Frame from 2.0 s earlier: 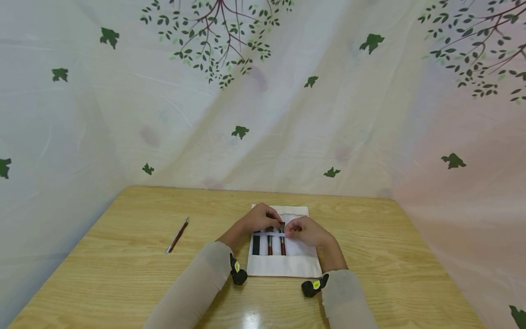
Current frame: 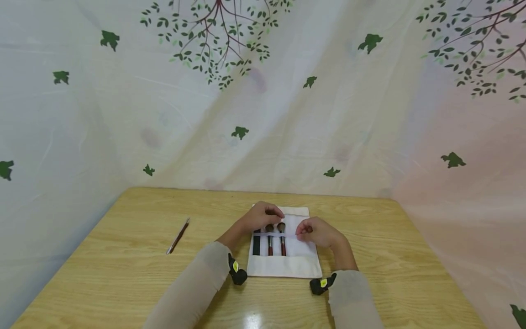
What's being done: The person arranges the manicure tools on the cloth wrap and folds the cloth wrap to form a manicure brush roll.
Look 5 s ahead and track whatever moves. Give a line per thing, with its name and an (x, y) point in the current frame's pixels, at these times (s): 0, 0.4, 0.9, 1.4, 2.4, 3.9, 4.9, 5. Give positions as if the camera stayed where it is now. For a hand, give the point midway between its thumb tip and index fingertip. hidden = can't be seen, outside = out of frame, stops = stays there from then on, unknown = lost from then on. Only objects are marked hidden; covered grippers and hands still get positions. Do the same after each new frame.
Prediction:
slim silver metal manicure tool: (177, 237) (177, 237) (177, 237) (177, 237) (177, 237) (173, 235) (180, 220) (181, 222)
left hand: (283, 217) (273, 212) (248, 206) (222, 205) (189, 218) (178, 231) (181, 218) (186, 215)

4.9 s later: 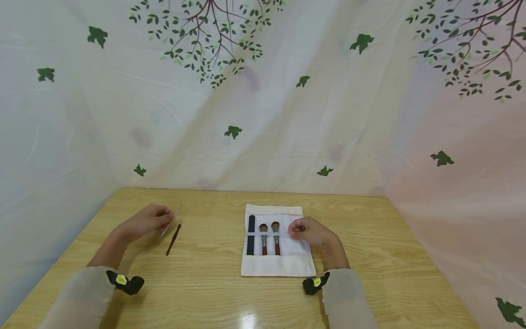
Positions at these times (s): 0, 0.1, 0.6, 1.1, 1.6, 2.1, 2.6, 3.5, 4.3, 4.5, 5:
slim silver metal manicure tool: (171, 221) (173, 223) (209, 212) (246, 213) (270, 213) (283, 217) (284, 219) (284, 220) (284, 223) (284, 227) (285, 232)
left hand: (174, 219) (178, 216) (214, 201) (247, 201) (270, 201) (283, 204) (283, 206) (284, 205) (286, 209) (286, 212) (286, 214)

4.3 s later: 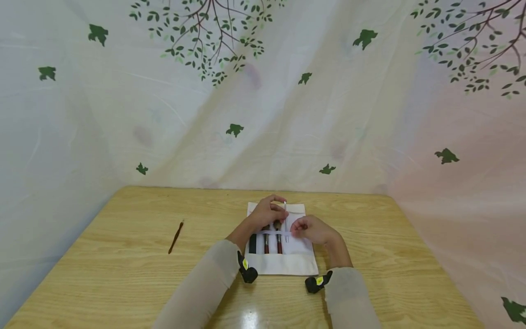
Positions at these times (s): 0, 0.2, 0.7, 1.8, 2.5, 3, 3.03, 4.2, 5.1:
slim silver metal manicure tool: (286, 222) (286, 226) (287, 230) (287, 236) (287, 239) stops
left hand: (288, 207) (288, 210) (288, 213) (289, 217) (287, 219) (289, 222) stops

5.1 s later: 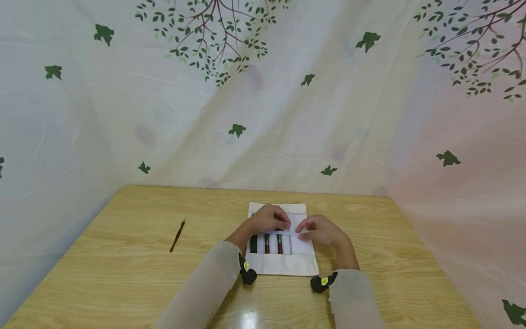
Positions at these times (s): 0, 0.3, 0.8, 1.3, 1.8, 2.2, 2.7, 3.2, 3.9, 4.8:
thin dark red nail brush: (178, 236) (178, 236) (178, 236) (178, 236) (178, 236) (178, 236) (178, 236) (177, 237) (177, 233) (226, 216)
left hand: (291, 225) (291, 226) (291, 225) (282, 212) (243, 205) (218, 203) (192, 209) (186, 222) (189, 219) (231, 204)

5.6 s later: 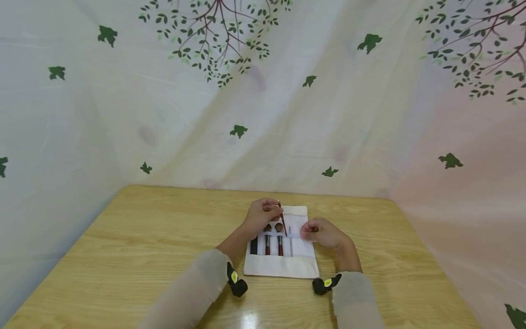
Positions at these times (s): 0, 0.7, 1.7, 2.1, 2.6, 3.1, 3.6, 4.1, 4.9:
thin dark red nail brush: (283, 218) (289, 216) (295, 218) (296, 222) (297, 226) (297, 236) (298, 242) stops
left hand: (281, 207) (288, 203) (295, 208) (297, 210) (298, 212) (299, 218) (299, 228) (298, 229) (288, 216)

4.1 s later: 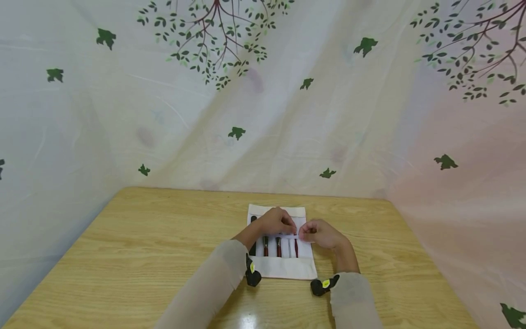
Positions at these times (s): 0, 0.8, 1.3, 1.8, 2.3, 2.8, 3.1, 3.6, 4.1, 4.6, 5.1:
white cloth wrap: (279, 242) (279, 242) (278, 243) (279, 244) (277, 243) (275, 243) (273, 245) (270, 248) (270, 249) (269, 253) (268, 255)
thin dark red nail brush: (296, 244) (295, 244) (295, 244) (295, 244) (295, 244) (294, 242) (293, 240) (291, 238) (288, 239) stops
left hand: (297, 230) (286, 217) (261, 213) (259, 219) (255, 225) (251, 228) (247, 234) (240, 242) (247, 239) (241, 250) (245, 242)
right hand: (301, 236) (302, 236) (306, 228) (299, 234) (292, 257) (295, 262) (297, 259) (299, 251) (297, 259) stops

